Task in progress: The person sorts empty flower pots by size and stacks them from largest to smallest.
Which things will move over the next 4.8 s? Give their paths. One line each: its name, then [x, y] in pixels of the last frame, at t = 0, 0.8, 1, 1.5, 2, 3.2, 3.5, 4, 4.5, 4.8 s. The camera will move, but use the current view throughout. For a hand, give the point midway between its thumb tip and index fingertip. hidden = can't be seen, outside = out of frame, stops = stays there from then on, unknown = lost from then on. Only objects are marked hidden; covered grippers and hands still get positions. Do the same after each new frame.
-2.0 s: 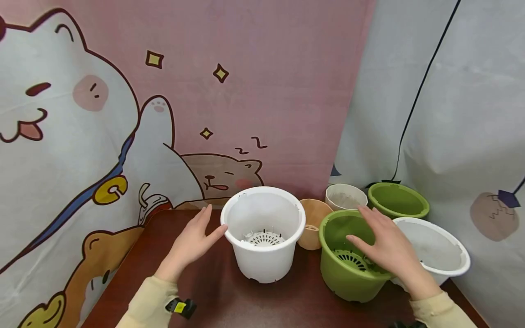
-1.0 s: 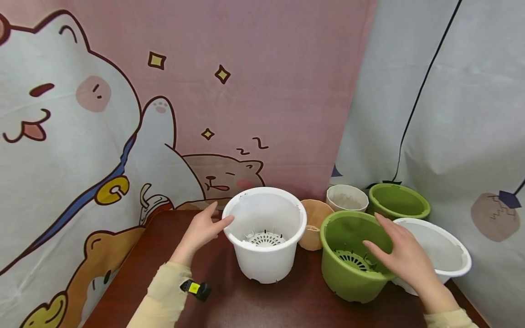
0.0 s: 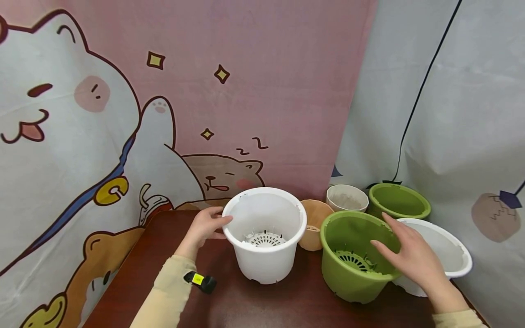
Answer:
large green flower pot: [359, 256] [359, 256] [359, 256] [359, 256] [359, 256] [359, 257] [358, 257] [357, 259] [361, 243] [364, 234]
right hand: [384, 228] [391, 222] [392, 221] [399, 228] [403, 233] [397, 237] [397, 236] [397, 236] [406, 224] [410, 215]

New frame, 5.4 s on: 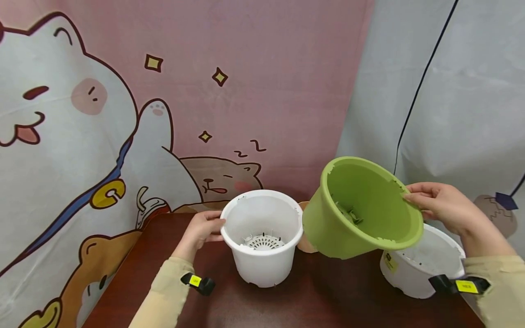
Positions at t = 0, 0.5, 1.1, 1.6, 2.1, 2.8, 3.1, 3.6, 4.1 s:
large green flower pot: [360, 209] [351, 194] [330, 180] [309, 177] [287, 185] [272, 204] [269, 207] [267, 212] [263, 218]
right hand: [410, 196] [401, 180] [377, 167] [355, 164] [330, 169] [311, 187] [307, 191] [304, 196] [300, 200]

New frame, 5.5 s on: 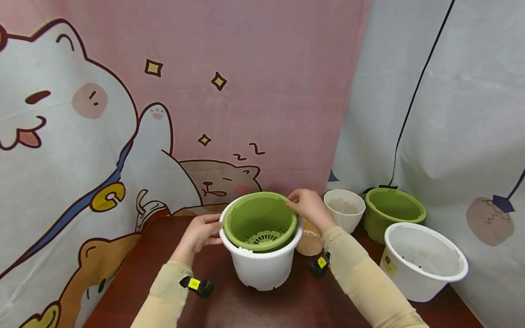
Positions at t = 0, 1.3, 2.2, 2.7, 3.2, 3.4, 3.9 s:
right hand: [294, 202] [300, 205] [330, 214] [351, 220] [381, 223] [395, 225] [413, 232]

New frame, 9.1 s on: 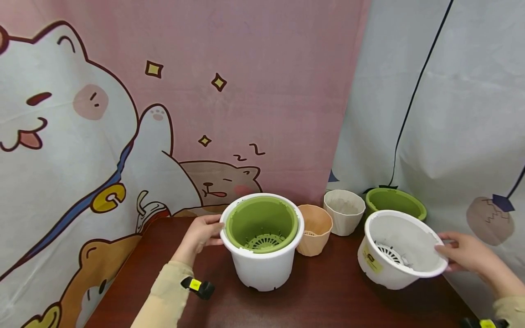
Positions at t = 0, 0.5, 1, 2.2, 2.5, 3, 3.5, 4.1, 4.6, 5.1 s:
white flower pot with yellow label: hidden [397, 238] [391, 228] [370, 209] [364, 204] [354, 197] [342, 187] [329, 183] [310, 182] [294, 186]

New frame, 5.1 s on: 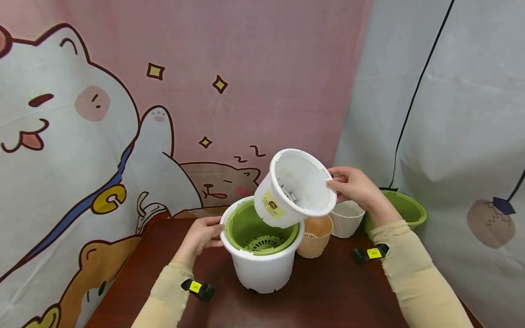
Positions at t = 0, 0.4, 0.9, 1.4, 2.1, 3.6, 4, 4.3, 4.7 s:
white flower pot with yellow label: [294, 188] [285, 194] [277, 204] [271, 212] [266, 216] [260, 223] stops
right hand: [331, 180] [320, 185] [309, 191] [302, 197] [296, 201] [289, 206] stops

